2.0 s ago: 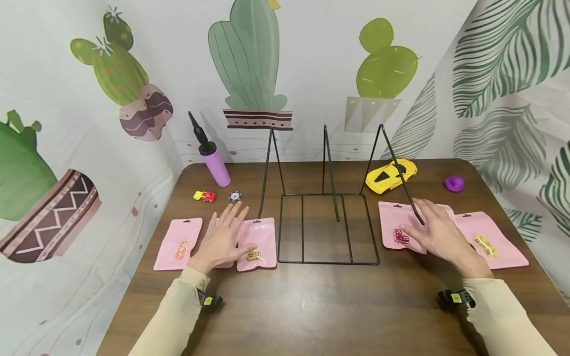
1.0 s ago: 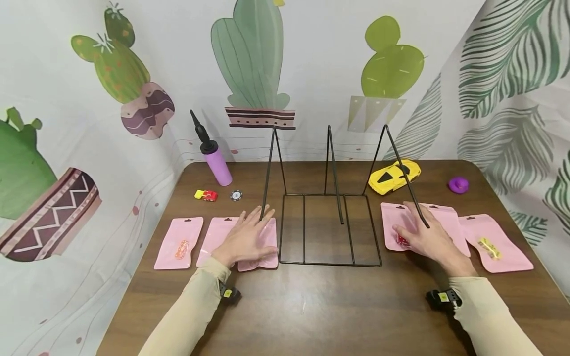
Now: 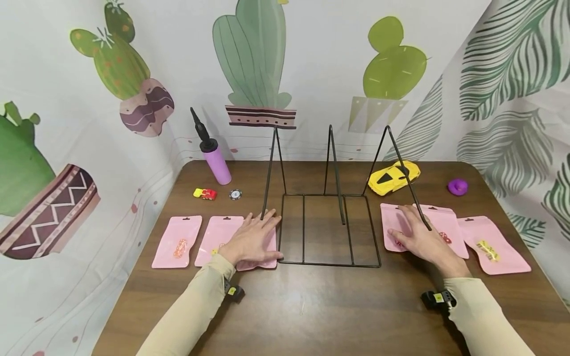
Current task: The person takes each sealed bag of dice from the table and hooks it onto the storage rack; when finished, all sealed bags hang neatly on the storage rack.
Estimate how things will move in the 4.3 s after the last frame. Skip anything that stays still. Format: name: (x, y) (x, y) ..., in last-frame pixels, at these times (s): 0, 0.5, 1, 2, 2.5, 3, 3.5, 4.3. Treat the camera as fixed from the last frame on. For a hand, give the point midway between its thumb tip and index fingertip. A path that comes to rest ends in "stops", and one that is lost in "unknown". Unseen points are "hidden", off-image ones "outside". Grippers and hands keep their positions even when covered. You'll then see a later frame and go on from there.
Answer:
right hand: (396, 218) (392, 221) (393, 223) (398, 221) (405, 222) (405, 222) (408, 222) (418, 212)

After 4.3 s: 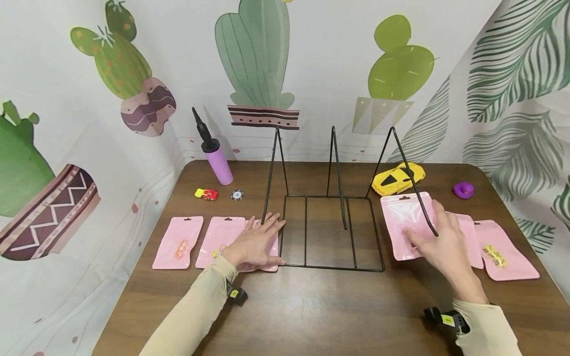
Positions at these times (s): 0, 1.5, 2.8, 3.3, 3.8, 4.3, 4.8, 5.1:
pink sealed bag of red dice: (409, 225) (430, 252) (440, 265) (439, 264) (448, 275) (438, 259) (426, 240) (418, 221)
right hand: (423, 216) (448, 247) (465, 261) (464, 258) (474, 270) (458, 250) (444, 229) (436, 211)

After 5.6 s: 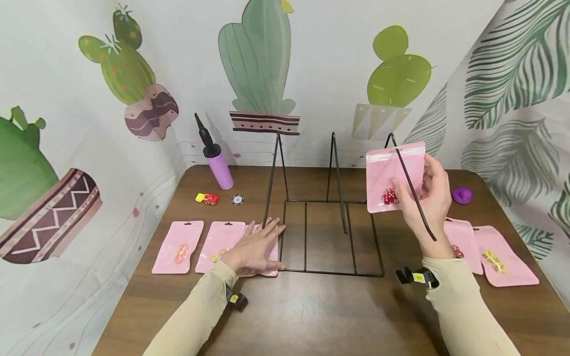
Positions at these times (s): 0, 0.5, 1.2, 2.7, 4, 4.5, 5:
pink sealed bag of red dice: (460, 242) (460, 242) (460, 242) (460, 242) (444, 237) stops
right hand: (411, 169) (405, 161) (410, 166) (442, 227) (450, 238) (454, 240) (459, 242)

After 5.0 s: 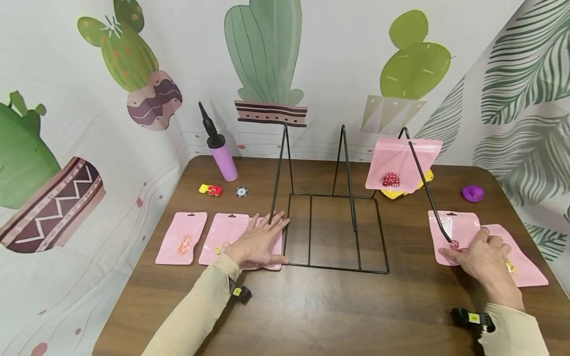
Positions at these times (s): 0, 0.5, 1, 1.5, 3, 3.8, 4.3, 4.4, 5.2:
pink sealed bag of red dice: (455, 236) (456, 236) (456, 236) (457, 235) (480, 227) (502, 243) (485, 255) (481, 258) (479, 270)
right hand: (469, 241) (469, 241) (469, 241) (469, 240) (492, 231) (509, 243) (499, 257) (501, 260) (493, 267)

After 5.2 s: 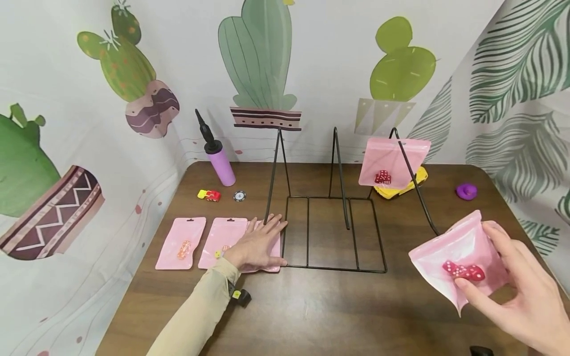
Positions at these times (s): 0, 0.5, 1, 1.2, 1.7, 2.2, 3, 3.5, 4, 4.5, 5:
pink sealed bag of red dice: (461, 260) (460, 258) (456, 259) (447, 254) (443, 253) (432, 240) (398, 172) (398, 170) (399, 170) (393, 170) (393, 170)
right hand: (481, 260) (479, 256) (472, 256) (466, 257) (460, 255) (449, 237) (408, 173) (406, 172) (407, 176) (428, 190) (454, 204)

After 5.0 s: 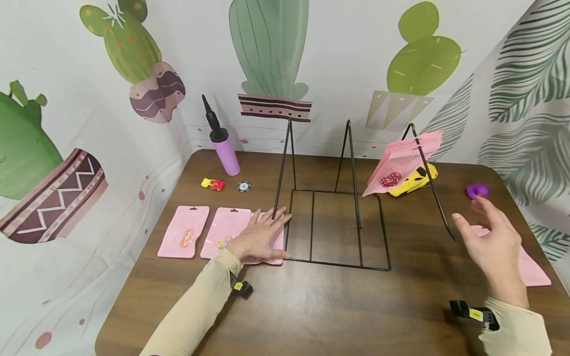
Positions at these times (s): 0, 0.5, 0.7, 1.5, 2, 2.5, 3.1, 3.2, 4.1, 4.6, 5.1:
pink sealed bag of yellow dice: (521, 261) (521, 261) (521, 261) (516, 257) (514, 256) (512, 257) (512, 257) (514, 258) (510, 256) (507, 251) (501, 256)
right hand: (467, 206) (493, 216) (500, 221) (519, 232) (515, 237) (511, 241) (513, 242) (514, 243) (508, 243) (502, 235) (481, 231)

